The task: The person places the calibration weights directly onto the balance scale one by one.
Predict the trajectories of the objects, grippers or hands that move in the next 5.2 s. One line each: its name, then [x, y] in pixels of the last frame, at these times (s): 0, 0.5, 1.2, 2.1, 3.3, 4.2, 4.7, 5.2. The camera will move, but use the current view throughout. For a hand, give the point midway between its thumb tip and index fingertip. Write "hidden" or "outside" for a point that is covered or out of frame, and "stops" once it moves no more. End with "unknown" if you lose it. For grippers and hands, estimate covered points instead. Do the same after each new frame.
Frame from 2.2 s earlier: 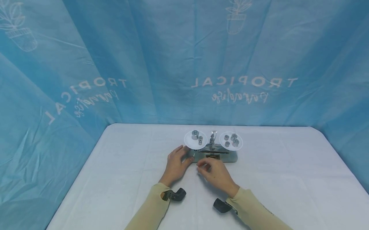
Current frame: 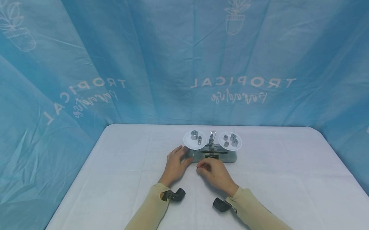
small metal calibration weight: [198, 169] [197, 166] [195, 164] [196, 153] [195, 141] stops
right hand: [198, 169] [198, 168] [197, 164] [197, 154] [196, 142] stops

